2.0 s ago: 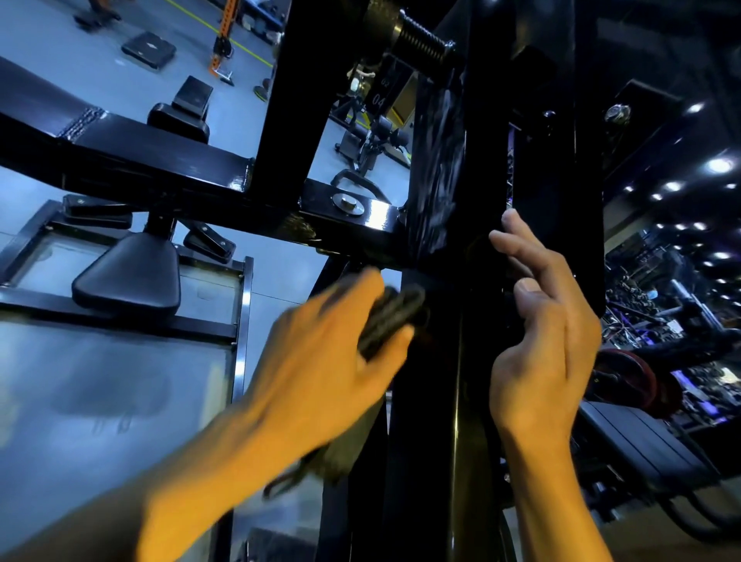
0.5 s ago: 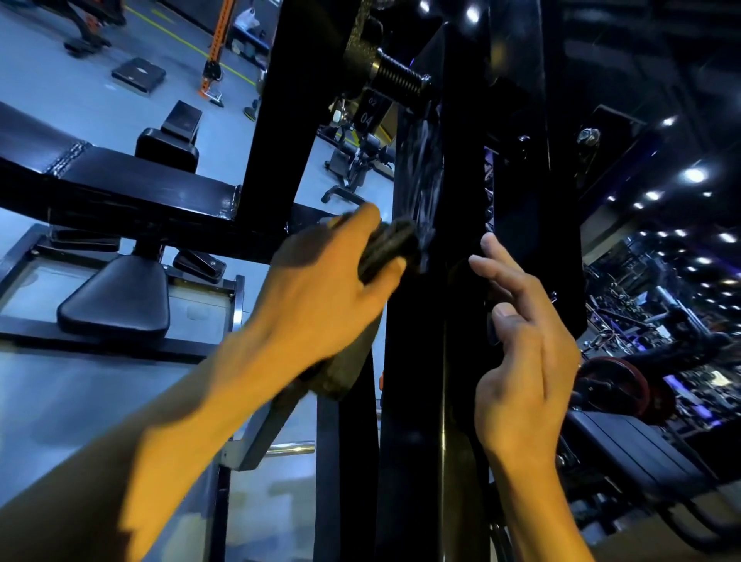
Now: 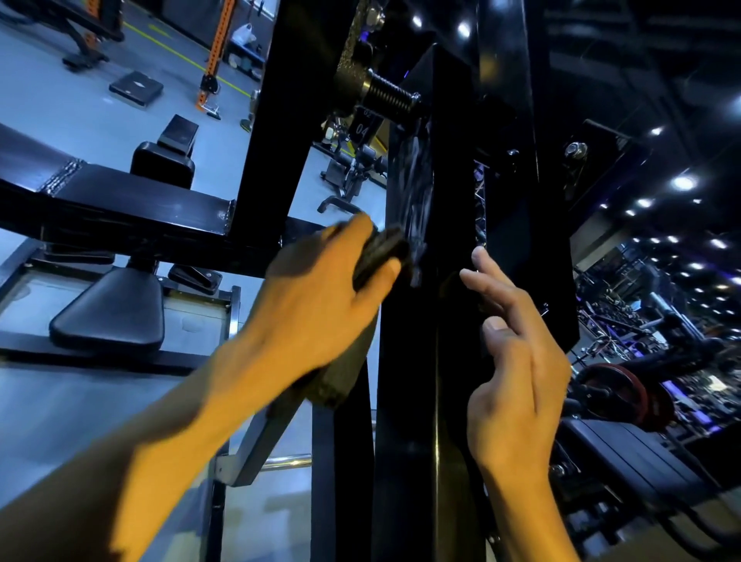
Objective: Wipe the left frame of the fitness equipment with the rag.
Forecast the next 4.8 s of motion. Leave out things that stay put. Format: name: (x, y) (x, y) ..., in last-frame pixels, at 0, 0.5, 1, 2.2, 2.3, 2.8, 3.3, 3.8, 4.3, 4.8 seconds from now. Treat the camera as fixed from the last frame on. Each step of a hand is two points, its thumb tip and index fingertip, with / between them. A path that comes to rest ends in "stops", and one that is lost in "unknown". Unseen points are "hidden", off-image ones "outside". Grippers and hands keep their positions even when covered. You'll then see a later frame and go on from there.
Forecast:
dark gray rag: (361, 319) (358, 312) (360, 305) (349, 325) (348, 325) (363, 283) (363, 382) (372, 373) (378, 356) (380, 338)
left hand: (403, 262)/(378, 260) (401, 253)/(373, 256) (401, 247)/(378, 245) (397, 270)/(371, 270) (400, 263)/(375, 265) (410, 225)/(379, 228) (405, 355)/(385, 346) (430, 340)/(402, 340) (437, 320)/(404, 318) (440, 294)/(407, 295)

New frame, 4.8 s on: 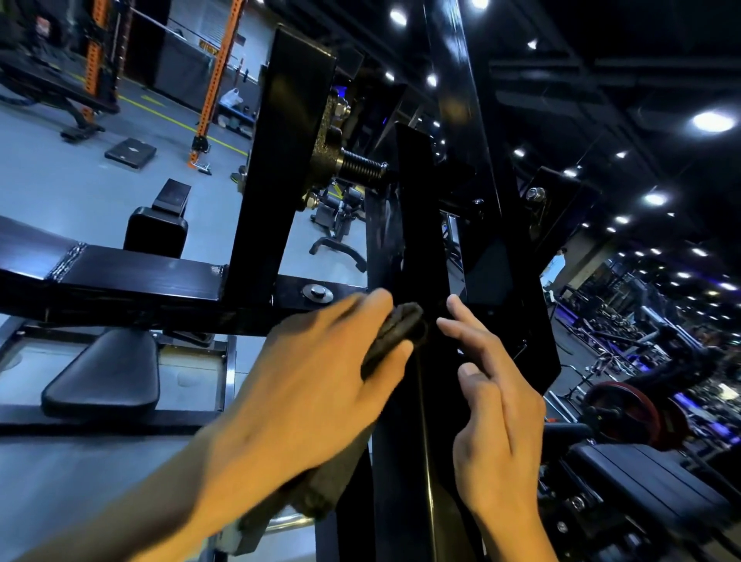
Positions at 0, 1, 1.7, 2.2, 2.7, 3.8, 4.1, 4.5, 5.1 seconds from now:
dark gray rag: (365, 394) (373, 361) (391, 290) (392, 391) (356, 321) (372, 275) (374, 200) (375, 218) (378, 202)
left hand: (417, 347)/(387, 351) (420, 296)/(386, 303) (424, 233)/(400, 230) (425, 351)/(401, 332) (385, 311)/(367, 306) (372, 287)/(360, 290) (375, 210)/(360, 200) (371, 230)/(355, 218) (363, 223)/(347, 214)
right hand: (465, 372)/(435, 325) (467, 370)/(438, 324) (468, 374)/(443, 316) (461, 375)/(449, 325) (439, 223)/(421, 201) (430, 229)/(414, 202) stops

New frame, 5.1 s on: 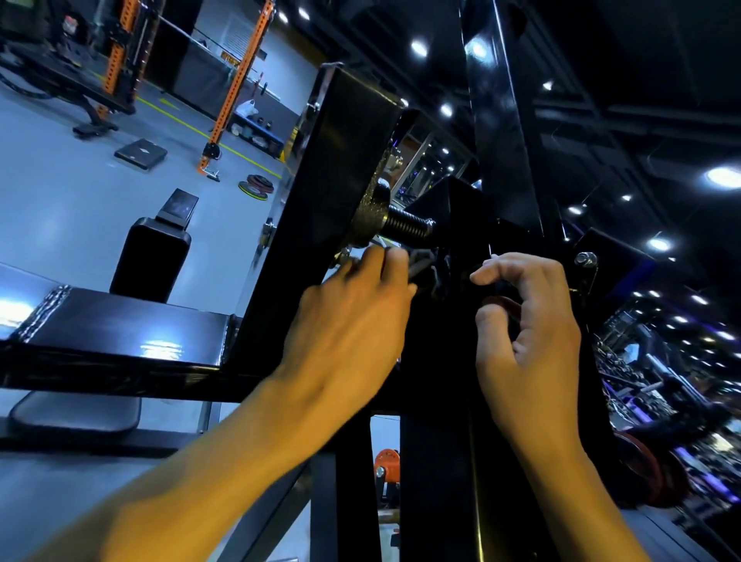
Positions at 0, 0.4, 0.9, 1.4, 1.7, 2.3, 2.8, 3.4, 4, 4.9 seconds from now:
dark gray rag: (421, 267) (414, 280) (425, 267) (444, 251) (429, 321) (461, 223) (496, 186) (476, 205) (516, 260) (498, 149)
left hand: (402, 289)/(382, 275) (400, 300)/(384, 264) (413, 282)/(398, 244) (441, 266)/(429, 237) (432, 332)/(419, 290) (452, 237)/(440, 196) (477, 203)/(457, 160) (468, 225)/(441, 184) (507, 278)/(477, 230) (484, 136)/(472, 117)

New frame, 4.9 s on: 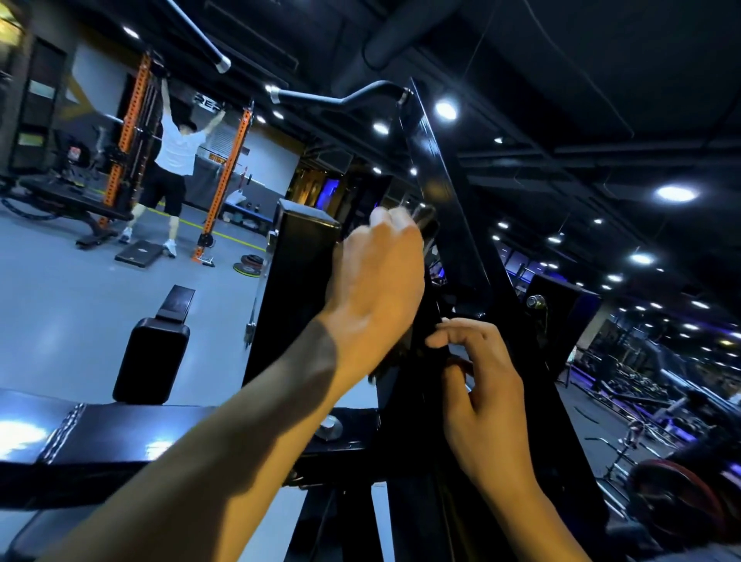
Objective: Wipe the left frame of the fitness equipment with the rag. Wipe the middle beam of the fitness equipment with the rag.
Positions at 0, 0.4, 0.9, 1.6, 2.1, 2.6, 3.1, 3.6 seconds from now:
dark gray rag: (424, 238) (407, 146) (374, 226) (378, 244) (375, 224) outside hidden outside
left hand: (410, 230)/(399, 217) (434, 56)/(413, 75) (384, 198)/(375, 192) (392, 223)/(392, 207) (410, 142)/(400, 105) outside unknown
right hand: (452, 367)/(427, 344) (451, 363)/(426, 345) (458, 366)/(432, 345) (457, 366)/(434, 347) (454, 372)/(435, 352) outside unknown

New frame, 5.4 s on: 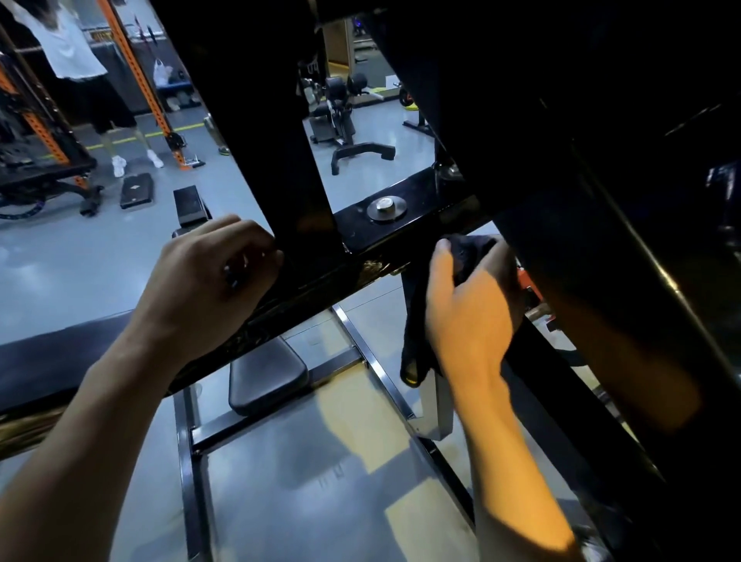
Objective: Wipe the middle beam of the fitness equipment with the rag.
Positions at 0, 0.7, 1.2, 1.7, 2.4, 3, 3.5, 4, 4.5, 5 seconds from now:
dark gray rag: (431, 295) (449, 282) (426, 287) (424, 284) (433, 332) (417, 279) (422, 278) (398, 302) (425, 278) (411, 284)
right hand: (446, 235)/(461, 227) (427, 254)/(444, 247) (409, 285)/(420, 264) (404, 281)/(417, 261) (431, 301)/(442, 283) (416, 254)/(430, 230) (442, 241)/(465, 224) (398, 279)/(410, 256) (424, 258)/(440, 232) (403, 268)/(414, 247)

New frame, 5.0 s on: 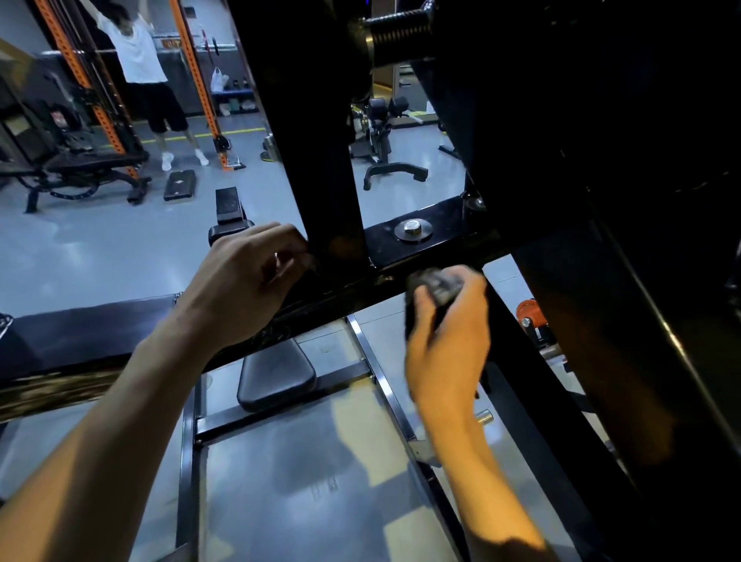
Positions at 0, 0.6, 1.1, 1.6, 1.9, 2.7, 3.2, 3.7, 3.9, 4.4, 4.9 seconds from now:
dark gray rag: (428, 304) (427, 302) (416, 281) (344, 314) (359, 304) (371, 316) (360, 274) (338, 338) (346, 332) (335, 327) (324, 340)
right hand: (422, 287)/(434, 269) (425, 275)/(438, 256) (412, 273)/(429, 249) (336, 311)/(343, 289) (348, 306)/(361, 279) (386, 238)/(399, 238) (389, 191)/(396, 204) (329, 311)/(339, 301) (337, 304)/(349, 291) (323, 296)/(340, 294) (312, 324)/(324, 305)

